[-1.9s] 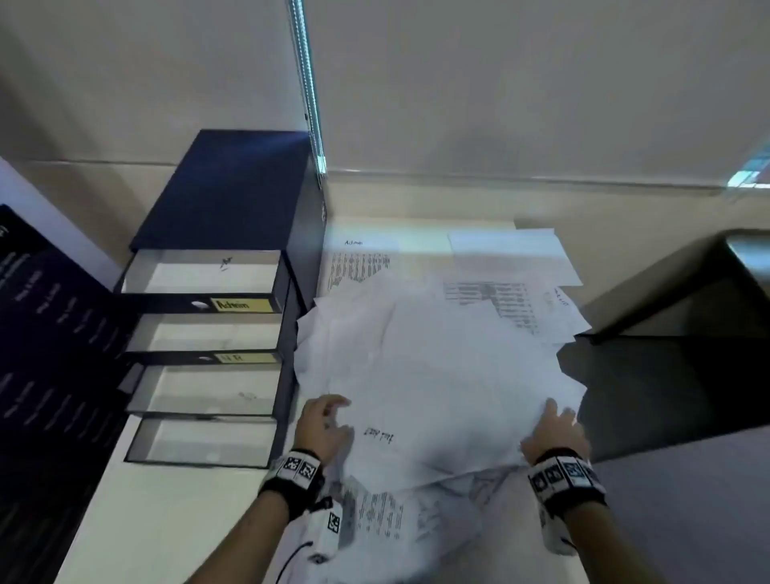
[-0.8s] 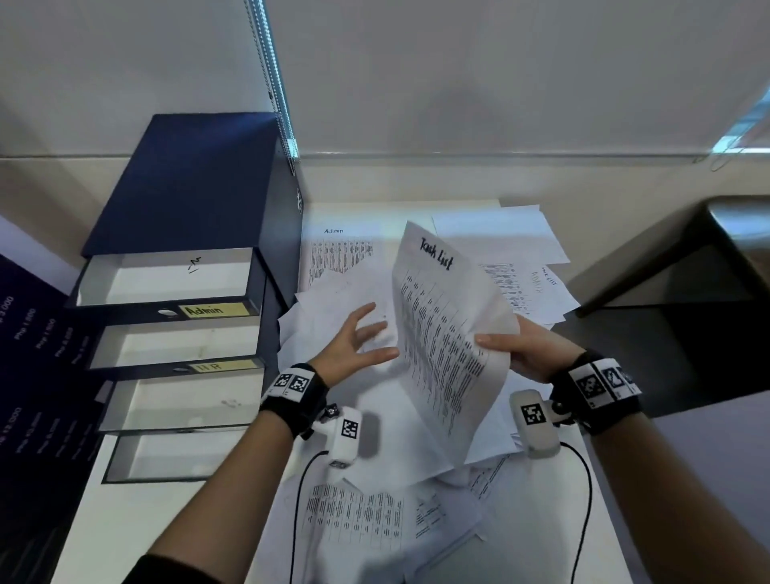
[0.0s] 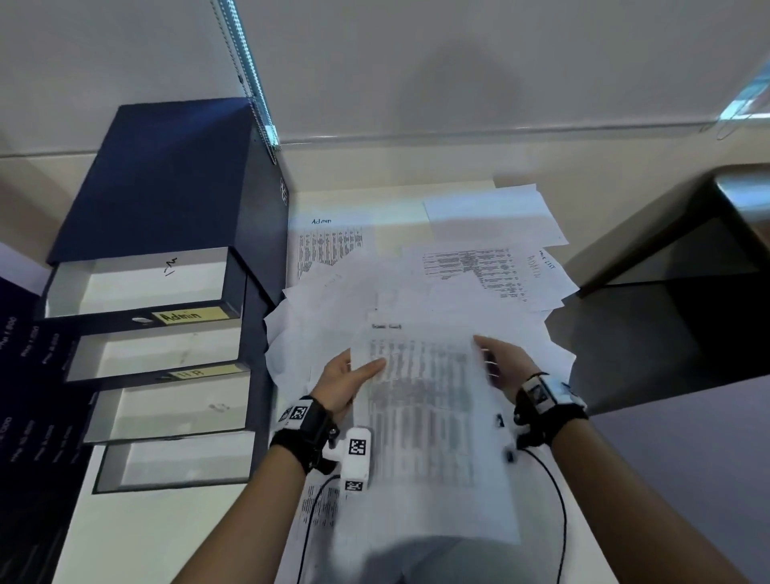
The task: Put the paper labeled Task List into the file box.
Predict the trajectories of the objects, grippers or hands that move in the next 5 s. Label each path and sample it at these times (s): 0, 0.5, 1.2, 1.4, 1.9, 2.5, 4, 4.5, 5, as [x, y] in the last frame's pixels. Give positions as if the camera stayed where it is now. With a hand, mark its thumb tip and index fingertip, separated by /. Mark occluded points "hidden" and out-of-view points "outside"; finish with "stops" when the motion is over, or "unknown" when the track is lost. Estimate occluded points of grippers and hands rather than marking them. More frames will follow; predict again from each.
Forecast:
Task List paper: [427, 427] [344, 428] [295, 386] [290, 375] [277, 366] [262, 516] [160, 418] [195, 399] [176, 403]
IT paper: hidden [427, 398] [364, 414] [357, 418] [365, 427] [349, 468] [344, 446] [373, 457] [353, 451]
left hand: [385, 366]/[380, 364] [309, 393]/[299, 376] [337, 394]/[318, 379] [340, 415]/[313, 376] [308, 410]/[295, 374] [234, 524]/[225, 501] [106, 458]/[111, 451] [172, 433]/[166, 423] [346, 425]/[317, 399]
right hand: [474, 340]/[473, 349] [451, 391]/[456, 388] [385, 473]/[363, 458] [358, 530]/[353, 486] [407, 374]/[415, 364] [404, 430]/[405, 421] [211, 431]/[203, 423] [382, 415]/[428, 382] [359, 389]/[387, 410]

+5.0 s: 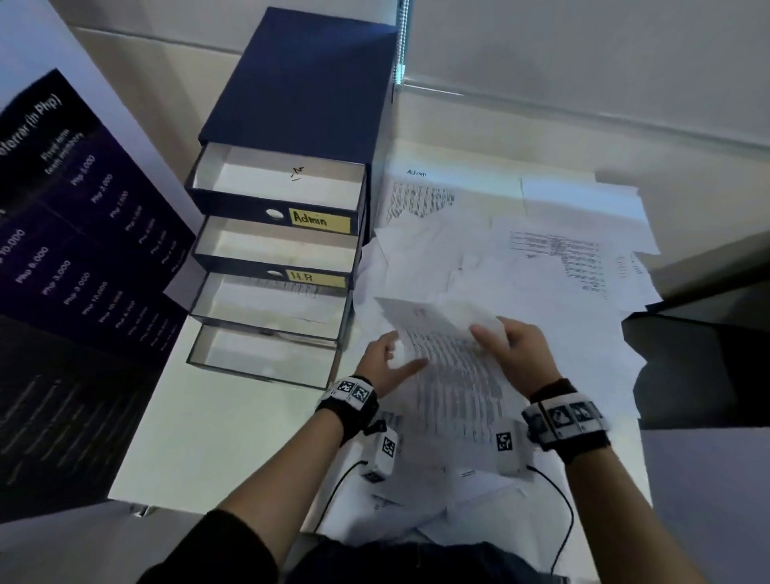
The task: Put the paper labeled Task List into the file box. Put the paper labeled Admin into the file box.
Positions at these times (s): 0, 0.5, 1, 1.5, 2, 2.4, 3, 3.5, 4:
IT paper: [451, 379] [268, 387] [210, 428] [247, 372] [235, 348] [263, 352] stops
Admin papers: hidden hidden hidden hidden hidden [526, 356] [520, 368] [515, 299] [437, 364]
left hand: [429, 361]/[394, 335] [214, 358]/[191, 310] [153, 415]/[161, 398] [205, 389]/[210, 379] [308, 363]/[308, 368] [435, 354]/[452, 326] [451, 345]/[470, 328] [432, 243]/[454, 263] [410, 328]/[396, 303]
right hand: [473, 324]/[490, 351] [367, 302]/[353, 278] [293, 380]/[293, 365] [309, 381]/[300, 374] [451, 361]/[467, 332] [493, 391]/[483, 356] [518, 356]/[531, 368] [600, 235]/[592, 253] [480, 353]/[503, 351]

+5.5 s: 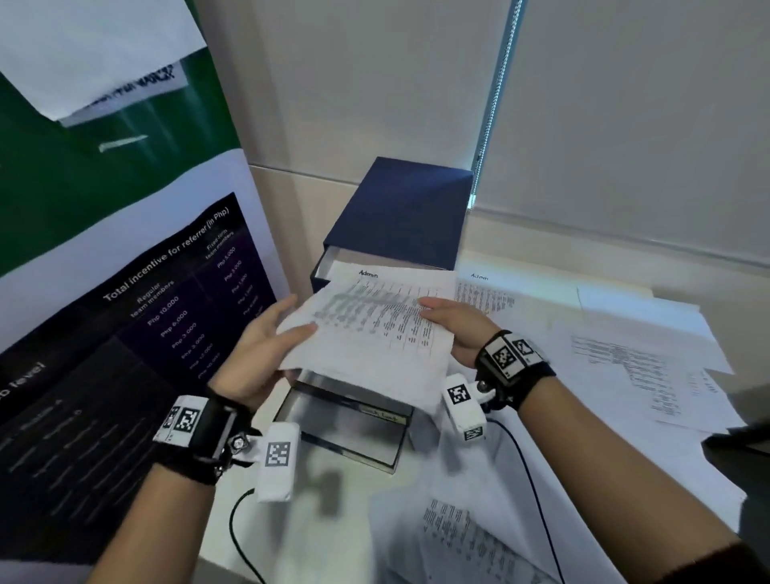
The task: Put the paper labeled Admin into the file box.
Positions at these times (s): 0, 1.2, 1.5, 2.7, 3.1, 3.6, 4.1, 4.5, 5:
Admin papers: [373, 328] [406, 278] [384, 274] stops
Admin papers: hidden hidden [556, 494] [531, 448] [520, 475] [540, 438] [547, 418] [472, 319] [367, 319]
left hand: [311, 326]/[299, 299] [389, 273]/[390, 272] [511, 370]/[519, 362] [495, 382]/[506, 400] [476, 470]/[466, 458] [534, 416]/[504, 414] [529, 376]/[520, 383] [424, 303]/[409, 291] [304, 313]/[284, 283]
right hand: [420, 316]/[415, 303] [480, 300]/[479, 306] [620, 489]/[664, 492] [528, 513]/[515, 509] [586, 472]/[584, 477] [575, 456]/[592, 458] [587, 435]/[599, 420] [538, 302]/[561, 270] [424, 311]/[414, 303]

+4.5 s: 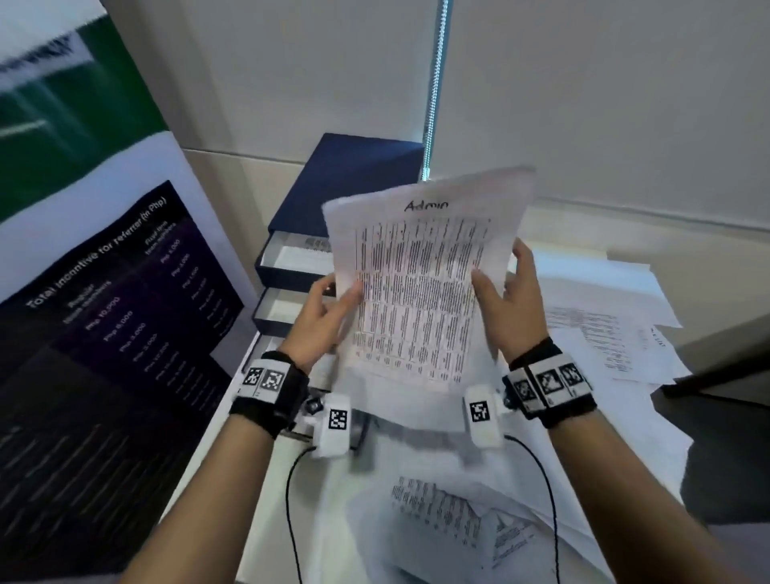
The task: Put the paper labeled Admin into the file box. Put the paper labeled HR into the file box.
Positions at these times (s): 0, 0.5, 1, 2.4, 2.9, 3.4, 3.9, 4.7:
Admin papers: [419, 295] [312, 304] [323, 262] [336, 258] stops
HR papers: hidden hidden hidden [541, 452] [529, 386] [485, 438] [471, 459] [484, 476]
left hand: [362, 284]/[350, 272] [231, 305]/[211, 274] [259, 258]/[261, 254] [480, 409]/[474, 390] [456, 330]/[466, 350] [465, 417]/[454, 395] [426, 393]/[416, 403] [455, 409]/[436, 392]
right hand: [476, 273]/[497, 238] [370, 291]/[360, 284] [356, 286]/[355, 283] [510, 466]/[547, 415] [540, 367]/[553, 394] [534, 425]/[568, 424] [511, 444]/[527, 457] [526, 443]/[537, 418]

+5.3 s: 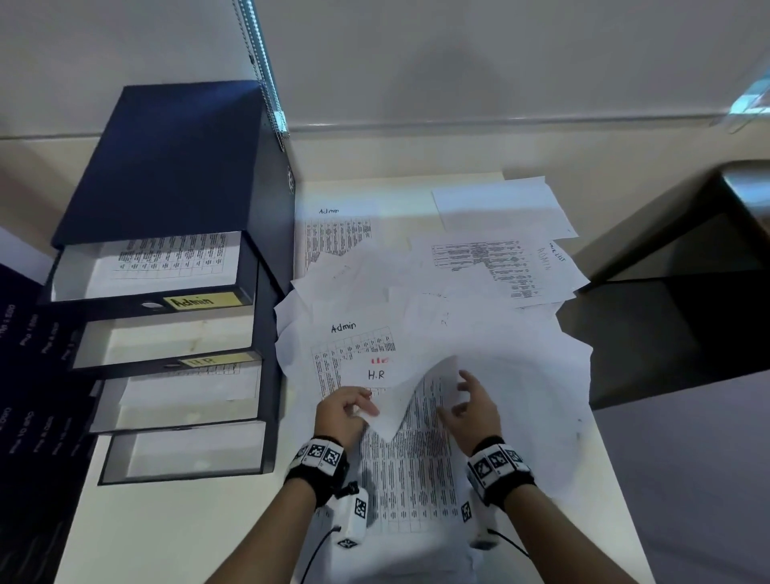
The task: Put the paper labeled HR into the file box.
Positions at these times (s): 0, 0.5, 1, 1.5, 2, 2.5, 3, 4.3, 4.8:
HR papers: [409, 458] [408, 442] [421, 322] [416, 273] [133, 369] [93, 418] [140, 361] [167, 336] [167, 336]
Admin papers: [346, 355] [346, 355] [346, 355] [346, 355] [346, 355] [346, 355] [346, 355] [342, 408] [353, 419]
left hand: [356, 429]/[375, 417] [383, 398]/[369, 369] [385, 310]/[326, 262] [338, 293]/[341, 285] outside outside [63, 368]/[59, 350] [337, 370]/[295, 366] [317, 399]/[308, 392]
right hand: [439, 410]/[461, 373] [436, 401]/[444, 387] [465, 321]/[478, 299] [449, 295]/[457, 291] [250, 373]/[233, 339] [226, 405]/[212, 376] [205, 400]/[200, 386] [392, 406]/[398, 403] [440, 379]/[455, 358]

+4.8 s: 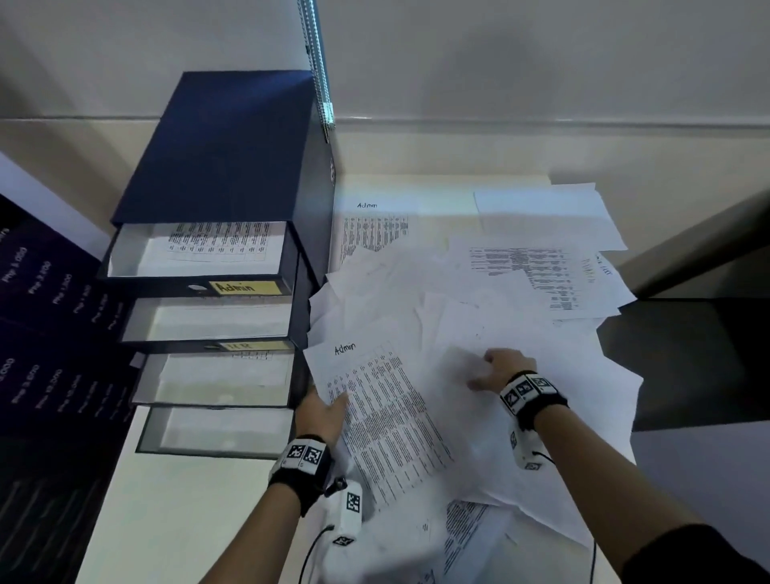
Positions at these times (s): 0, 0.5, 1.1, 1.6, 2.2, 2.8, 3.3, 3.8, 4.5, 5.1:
Admin papers: [385, 421] [360, 374] [398, 398] [430, 408] [443, 408] [454, 273] [419, 365] [236, 321] [136, 293] [178, 248]
left hand: [345, 393]/[335, 385] [351, 393]/[347, 372] [355, 390]/[352, 390] [336, 334]/[351, 342] [378, 343]/[370, 330] [391, 265]/[377, 232] [371, 343]/[365, 359] [171, 351]/[175, 320] [79, 298]/[78, 285] [200, 267]/[217, 265]
right hand: [469, 386]/[485, 366] [402, 399]/[393, 370] [410, 389]/[426, 360] [504, 367]/[514, 391] [489, 358]/[489, 359] [530, 234]/[544, 204] [451, 365]/[461, 346] [302, 262]/[325, 197] [217, 320]/[218, 314] [354, 268]/[349, 271]

